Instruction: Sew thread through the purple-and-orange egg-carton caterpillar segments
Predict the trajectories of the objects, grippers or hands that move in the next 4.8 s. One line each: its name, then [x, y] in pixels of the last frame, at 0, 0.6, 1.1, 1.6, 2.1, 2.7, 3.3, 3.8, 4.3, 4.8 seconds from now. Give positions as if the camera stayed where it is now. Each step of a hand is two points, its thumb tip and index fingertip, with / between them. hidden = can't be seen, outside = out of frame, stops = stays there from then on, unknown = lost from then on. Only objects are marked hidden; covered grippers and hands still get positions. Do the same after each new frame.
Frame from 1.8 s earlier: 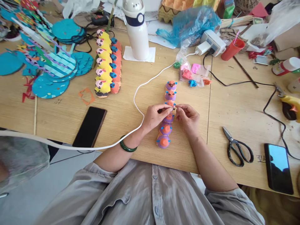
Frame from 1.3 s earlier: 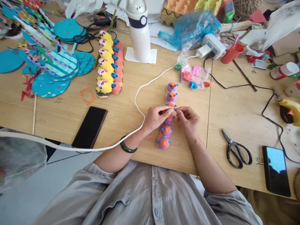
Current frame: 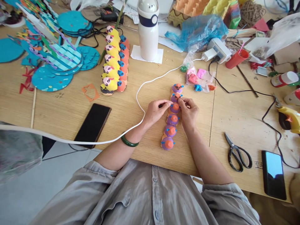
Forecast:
thin black thread-like strand: [179, 98] [178, 97] [180, 98] hidden hidden hidden hidden hidden hidden [178, 105]
left hand: [171, 103]/[174, 104] [171, 103]/[174, 104] [171, 103]/[174, 104] [171, 104]/[174, 104] [171, 103]/[174, 104] [170, 104]/[174, 104] [170, 104]/[174, 104] [170, 103]/[174, 103] [164, 101]/[168, 95] [177, 107]/[179, 93]
right hand: [179, 99]/[178, 101] [178, 98]/[178, 100] [181, 97]/[180, 101] [184, 104]/[177, 99] [184, 105]/[175, 100] [184, 105]/[176, 101] [187, 105]/[180, 100] [187, 105]/[180, 100] [189, 108]/[184, 105] [181, 113]/[181, 104]

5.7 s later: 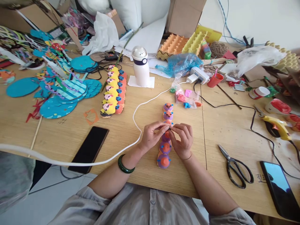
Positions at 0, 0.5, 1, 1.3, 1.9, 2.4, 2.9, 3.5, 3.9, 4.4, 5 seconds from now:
thin black thread-like strand: [170, 128] [170, 127] [170, 127] [170, 128] [173, 125] [175, 124] [177, 126] [177, 125] [177, 125] [177, 125] [171, 128]
left hand: [168, 126]/[171, 126] [168, 126]/[171, 124] [168, 126]/[171, 124] [169, 127]/[172, 124] [160, 118]/[161, 113] [160, 119]/[162, 116] [161, 119]/[162, 117] [159, 116]/[159, 124] [158, 119]/[162, 119] [163, 121]/[166, 120] [170, 128]/[170, 129]
right hand: [170, 129]/[169, 128] [170, 129]/[169, 127] [170, 129]/[170, 127] [171, 129]/[170, 127] [173, 127]/[172, 126] [178, 123]/[174, 127] [180, 122]/[177, 127] [180, 121]/[177, 127] [179, 121]/[177, 128] [179, 121]/[175, 132] [178, 125]/[170, 133]

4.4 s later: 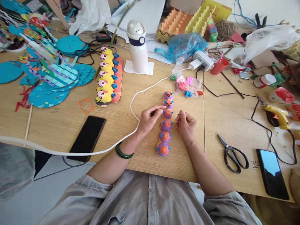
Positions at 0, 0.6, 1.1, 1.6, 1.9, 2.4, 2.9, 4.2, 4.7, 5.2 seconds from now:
thin black thread-like strand: [178, 114] [171, 116] [172, 115] [171, 115] [171, 116] [170, 115] [168, 114] [173, 116] stops
left hand: [164, 110]/[166, 109] [171, 117]/[171, 118] [166, 112]/[170, 112] [170, 116]/[170, 116] [170, 115]/[169, 118] [170, 115]/[170, 116] [166, 110]/[168, 117] [167, 110]/[170, 114] [168, 113]/[172, 113] [170, 117]/[172, 115]
right hand: [181, 110]/[176, 121] [179, 114]/[171, 122] [173, 114]/[172, 119] [173, 114]/[170, 120] [175, 114]/[170, 118] [170, 119]/[169, 115] [171, 119]/[170, 115] [174, 115]/[171, 120] [173, 115]/[171, 122] [173, 116]/[171, 125]

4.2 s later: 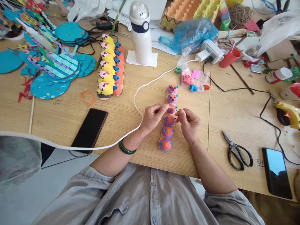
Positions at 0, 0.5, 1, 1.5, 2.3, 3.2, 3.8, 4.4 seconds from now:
left hand: [172, 104]/[174, 109] [173, 108]/[176, 108] [175, 112]/[177, 110] [173, 109]/[175, 108] [174, 108]/[175, 109] [175, 108]/[174, 111] [175, 108]/[174, 116] [173, 107]/[172, 116]

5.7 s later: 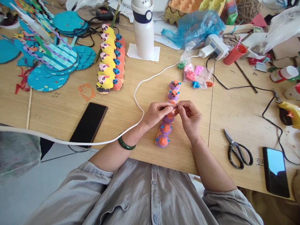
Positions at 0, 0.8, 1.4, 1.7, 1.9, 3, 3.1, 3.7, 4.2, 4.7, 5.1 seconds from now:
left hand: [175, 107]/[177, 109] [176, 107]/[177, 109] [176, 105]/[176, 109] [174, 102]/[175, 104] [174, 103]/[176, 104] [176, 105]/[176, 108] [175, 103]/[176, 110] [174, 100]/[175, 106] [172, 102]/[174, 101] [174, 106]/[176, 104] [172, 102]/[175, 101]

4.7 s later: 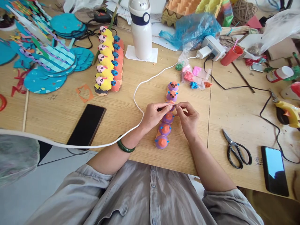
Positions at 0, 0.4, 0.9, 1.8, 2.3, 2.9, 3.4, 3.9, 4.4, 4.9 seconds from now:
left hand: [173, 106]/[175, 105] [170, 102]/[174, 101] [167, 106]/[170, 99] [165, 107]/[171, 101] [170, 107]/[171, 101] [168, 105]/[171, 101] [162, 104]/[165, 95] [155, 92]/[156, 90] [153, 99]/[154, 93] [160, 90]/[160, 103]
right hand: [176, 105]/[175, 108] [176, 105]/[176, 108] [174, 107]/[174, 109] [174, 106]/[175, 107] [175, 106]/[174, 106] [177, 102]/[175, 105] [183, 101]/[179, 103] [184, 101]/[179, 101] [178, 104]/[175, 100] [180, 105]/[177, 100]

